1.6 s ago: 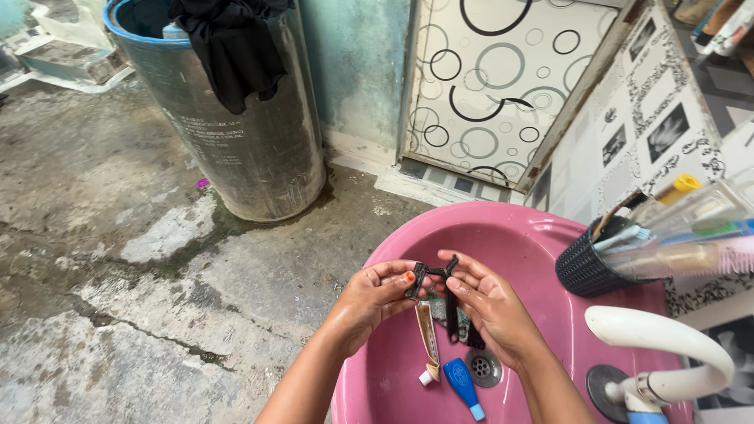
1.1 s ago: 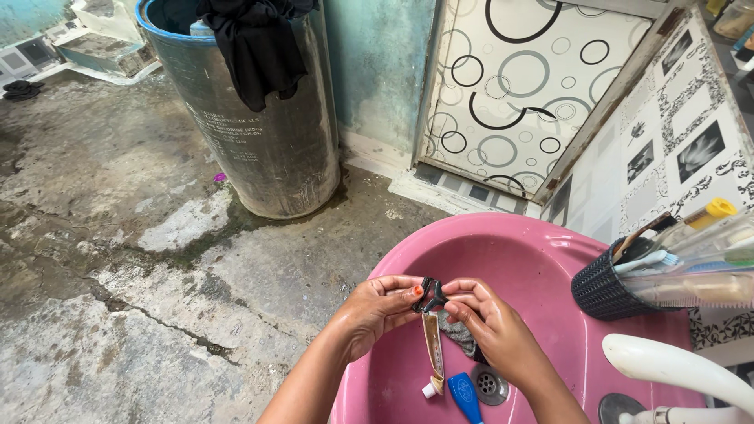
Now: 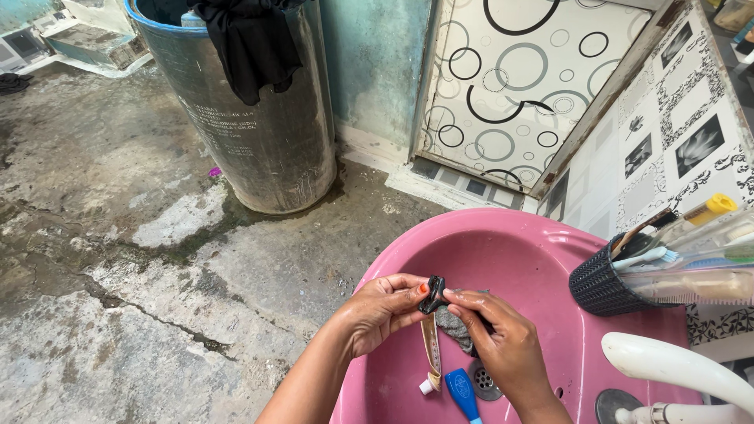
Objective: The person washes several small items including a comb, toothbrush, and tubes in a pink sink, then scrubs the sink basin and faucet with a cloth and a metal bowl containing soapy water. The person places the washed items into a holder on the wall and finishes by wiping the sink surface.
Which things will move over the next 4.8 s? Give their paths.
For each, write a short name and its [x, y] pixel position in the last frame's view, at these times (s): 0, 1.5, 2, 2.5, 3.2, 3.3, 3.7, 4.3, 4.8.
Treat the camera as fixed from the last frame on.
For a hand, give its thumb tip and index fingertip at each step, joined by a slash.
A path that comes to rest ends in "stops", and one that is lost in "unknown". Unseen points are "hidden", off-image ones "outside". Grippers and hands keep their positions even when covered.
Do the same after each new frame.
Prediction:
black razor: [441, 297] [439, 272] [506, 229] [657, 224] [635, 258] [636, 257] hidden hidden hidden
red and gold toothpaste tube: [431, 347] [431, 347] [431, 347] [431, 347] [431, 347] [431, 347] [431, 347] [471, 360] [505, 349]
left hand: [423, 289]/[431, 286] [429, 261]/[432, 255] [421, 233]/[429, 229] [454, 229]/[460, 223] [441, 245]/[445, 240] [438, 248]/[442, 242] [436, 285]/[446, 276] [445, 350]/[451, 348] [507, 334]/[501, 325]
right hand: [455, 313]/[450, 293] [445, 286]/[446, 235] [509, 217]/[499, 187] [680, 220]/[670, 195] [666, 257]/[634, 244] [672, 259]/[633, 248] [682, 239]/[642, 191] [532, 384]/[521, 372] outside

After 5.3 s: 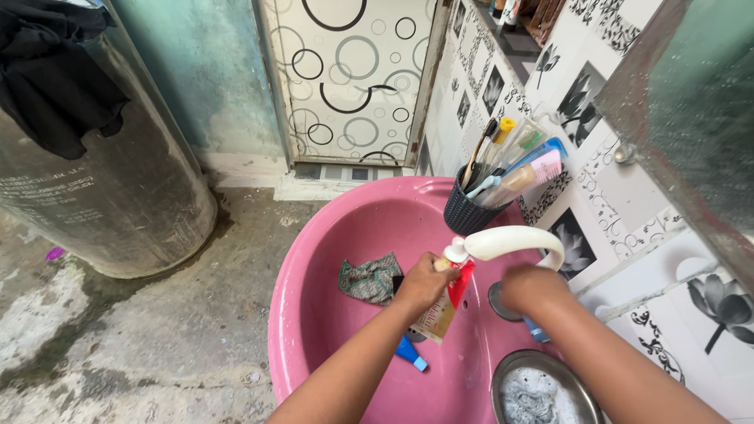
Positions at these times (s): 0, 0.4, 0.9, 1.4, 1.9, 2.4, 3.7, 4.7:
red and gold toothpaste tube: [445, 297] [441, 279] [428, 283] [456, 282] [427, 276] [393, 251] [493, 146] [485, 164]
left hand: [457, 271]/[440, 267] [426, 245]/[432, 248] [428, 251]/[427, 259] [462, 276]/[455, 267] [430, 265]/[425, 253] [391, 245]/[390, 238] [405, 192]/[412, 181] [439, 222]/[464, 191]
right hand: [523, 300]/[515, 289] [429, 245]/[444, 227] [436, 247]/[450, 231] [521, 333]/[517, 323] [550, 323]/[542, 319] [467, 316]/[466, 283] [505, 130]/[507, 126] [514, 158]/[497, 158]

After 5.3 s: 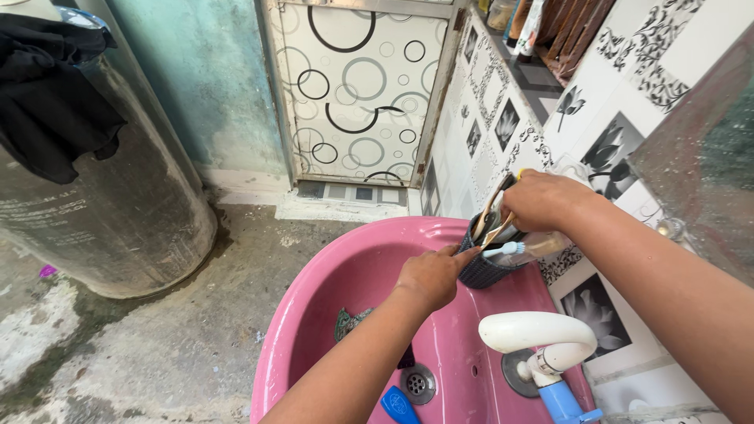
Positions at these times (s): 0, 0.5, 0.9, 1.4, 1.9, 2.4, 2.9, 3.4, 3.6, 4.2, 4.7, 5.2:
red and gold toothpaste tube: [495, 231] [490, 238] [487, 236] outside stops
small black brush: [408, 357] [408, 357] [408, 357] [405, 357] [414, 350] [486, 205] [480, 225] [425, 204] [362, 199] [119, 156] [75, 90] hidden
dark woven toothbrush holder with toiletries: [485, 259] [485, 259] [485, 259] [485, 259] [485, 259] [485, 259] [497, 257] [442, 241] [390, 232] [203, 202] [152, 142] [269, 63]
left hand: [444, 278]/[476, 247] [444, 275]/[476, 247] [436, 281]/[467, 247] [392, 354]/[406, 336] [409, 349]/[411, 349] [475, 205]/[466, 201] [485, 247]/[477, 253] [431, 221]/[434, 217] [372, 217]/[380, 208] [164, 178]/[192, 179] [126, 117]/[150, 134] [246, 24]/[265, 45]
right hand: [523, 222]/[506, 225] [508, 227]/[504, 230] [494, 240]/[487, 220] [481, 230]/[483, 218] [457, 225]/[450, 212] [490, 177]/[484, 164] [490, 201]/[480, 189] [480, 178]/[466, 167] [462, 122]/[445, 122] [200, 212]/[232, 131] [115, 139]/[173, 84] [261, 60]/[299, 37]

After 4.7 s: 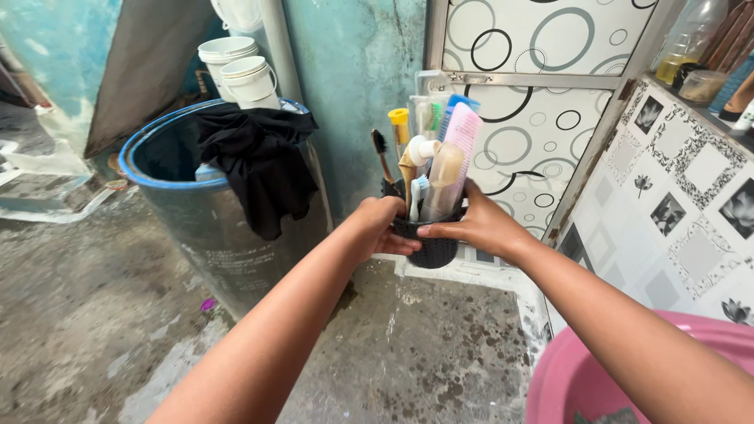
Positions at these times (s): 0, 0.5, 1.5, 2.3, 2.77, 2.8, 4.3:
dark woven toothbrush holder with toiletries: [430, 233] [517, 150] [648, 107] outside outside outside outside
left hand: [404, 208]/[410, 221] [505, 122]/[498, 134] [648, 104]/[648, 77] outside outside outside [680, 109]/[691, 75]
right hand: [423, 237]/[451, 180] [516, 153]/[541, 128] [656, 100]/[696, 94] outside outside outside outside

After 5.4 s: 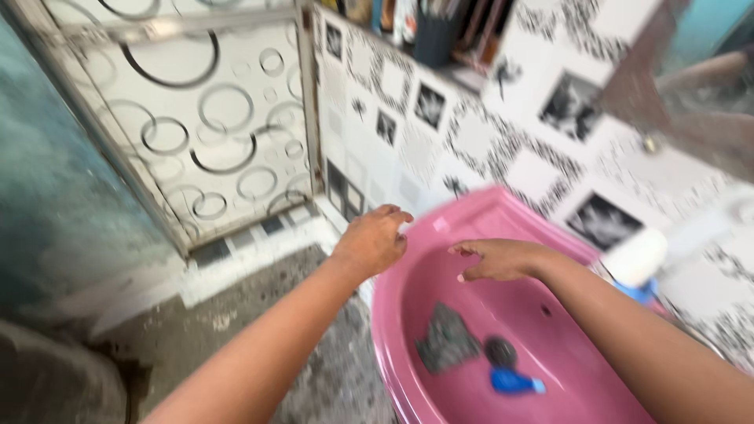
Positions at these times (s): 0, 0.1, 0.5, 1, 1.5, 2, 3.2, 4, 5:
small blue bottle: [514, 382] [514, 382] [510, 390] [501, 394] [413, 267] [327, 130] [468, 55] [480, 59] [452, 26]
left hand: [400, 239]/[407, 219] [416, 276]/[422, 253] [425, 355]/[427, 326] [413, 355]/[418, 323] [419, 277]/[403, 242] [342, 154]/[339, 139] [404, 40]/[414, 33] [406, 43]/[417, 26] [371, 81]/[383, 62]
right hand: [462, 282]/[455, 253] [478, 312]/[465, 281] [523, 400]/[503, 365] [516, 401]/[519, 391] [419, 256]/[411, 245] [348, 139]/[355, 131] [473, 52]/[489, 44] [466, 82]/[503, 65] [438, 96]/[474, 60]

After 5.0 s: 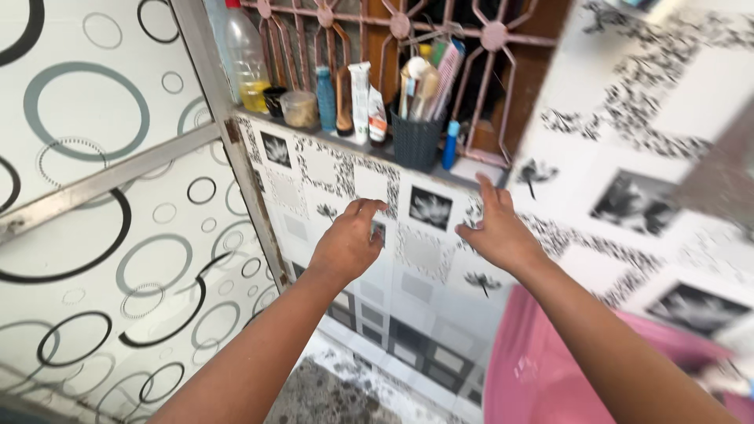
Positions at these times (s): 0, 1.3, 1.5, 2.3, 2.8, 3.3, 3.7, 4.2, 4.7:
left hand: [375, 237]/[381, 208] outside outside outside outside outside outside outside outside
right hand: [459, 232]/[484, 177] outside outside outside outside outside outside outside outside

